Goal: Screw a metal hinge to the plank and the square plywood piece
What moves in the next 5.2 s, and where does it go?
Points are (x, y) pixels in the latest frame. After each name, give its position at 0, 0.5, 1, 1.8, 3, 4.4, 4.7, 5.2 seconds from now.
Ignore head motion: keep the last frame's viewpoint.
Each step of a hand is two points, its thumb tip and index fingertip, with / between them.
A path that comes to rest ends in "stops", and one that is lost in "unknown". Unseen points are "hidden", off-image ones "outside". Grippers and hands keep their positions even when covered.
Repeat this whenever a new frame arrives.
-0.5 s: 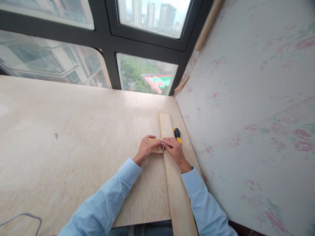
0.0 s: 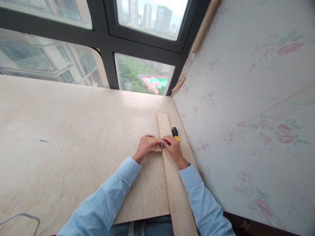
yellow and black screwdriver: (177, 138) (177, 138) (178, 139) (178, 124) (180, 127) (182, 128) (179, 128) (177, 126)
right hand: (161, 140)/(160, 141) (161, 141)/(160, 140) (176, 138)/(176, 138) (179, 129)/(177, 124) (179, 130)/(179, 124) (179, 133)/(179, 123) (170, 133)/(175, 124) (173, 132)/(169, 113)

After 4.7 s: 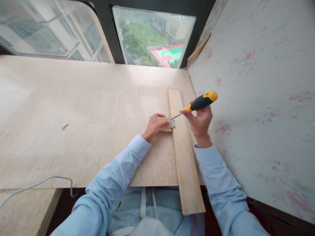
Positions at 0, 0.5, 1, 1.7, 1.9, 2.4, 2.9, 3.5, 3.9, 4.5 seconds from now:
yellow and black screwdriver: (194, 106) (192, 102) (187, 96) (184, 100) (185, 101) (187, 100) (187, 103) (186, 103) (189, 102) (187, 108)
right hand: (181, 111)/(189, 100) (186, 109)/(182, 86) (183, 100)/(181, 87) (175, 105)/(182, 87) (182, 106)/(183, 85) (180, 106)/(189, 81) (173, 109)/(187, 87) (180, 109)/(185, 89) (186, 109)/(199, 75) (179, 114)/(195, 75)

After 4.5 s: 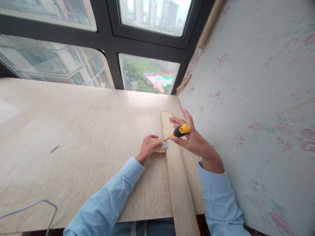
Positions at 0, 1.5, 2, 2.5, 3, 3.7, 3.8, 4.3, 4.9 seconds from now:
yellow and black screwdriver: (177, 133) (174, 130) (173, 129) (174, 127) (171, 129) (172, 127) (172, 126) (172, 128) (175, 128)
right hand: (171, 138)/(182, 108) (172, 135)/(181, 109) (166, 135)/(179, 108) (166, 128)/(179, 109) (169, 132)/(176, 110) (165, 133)/(178, 109) (165, 134)/(179, 108) (165, 134)/(176, 110) (172, 128)/(181, 110)

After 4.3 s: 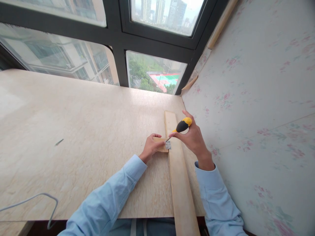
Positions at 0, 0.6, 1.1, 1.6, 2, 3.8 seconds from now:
yellow and black screwdriver: (179, 128) (182, 128) (188, 141) (187, 144) (187, 144) (185, 141)
right hand: (170, 134)/(182, 110) (178, 128)/(188, 111) (182, 132)/(186, 130) (182, 138)/(187, 135) (182, 138)/(186, 135) (58, 147)/(47, 148)

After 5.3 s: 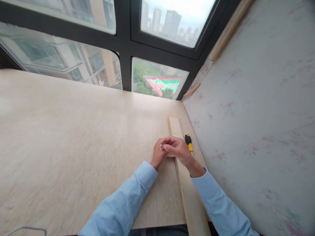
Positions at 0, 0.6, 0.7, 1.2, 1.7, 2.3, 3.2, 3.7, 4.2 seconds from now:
yellow and black screwdriver: (190, 146) (190, 146) (190, 146) (190, 146) (190, 146) (190, 147) (203, 145) (206, 145) (203, 146)
small metal screw: (163, 146) (176, 149) stops
right hand: (162, 146)/(161, 144) (178, 150)/(175, 147) (179, 150)/(176, 148) (178, 152)/(175, 151) (177, 152)/(177, 152) (191, 145)/(193, 144) (202, 150)/(204, 139) (204, 149)/(206, 140) (200, 150)/(200, 142)

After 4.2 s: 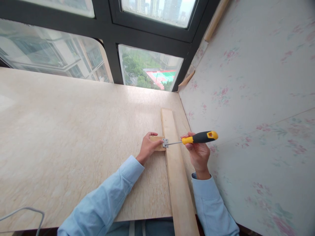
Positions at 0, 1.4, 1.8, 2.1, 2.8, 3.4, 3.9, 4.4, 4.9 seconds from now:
yellow and black screwdriver: (192, 139) (192, 139) (192, 139) (189, 138) (182, 135) (180, 134) (178, 136) (177, 132) (180, 136)
right hand: (187, 144)/(189, 135) (187, 143)/(189, 134) (185, 143)/(189, 135) (188, 141)/(187, 130) (183, 137)/(185, 123) (178, 140)/(184, 123) (175, 142)/(184, 121) (171, 139)/(178, 123) (171, 141)/(189, 119)

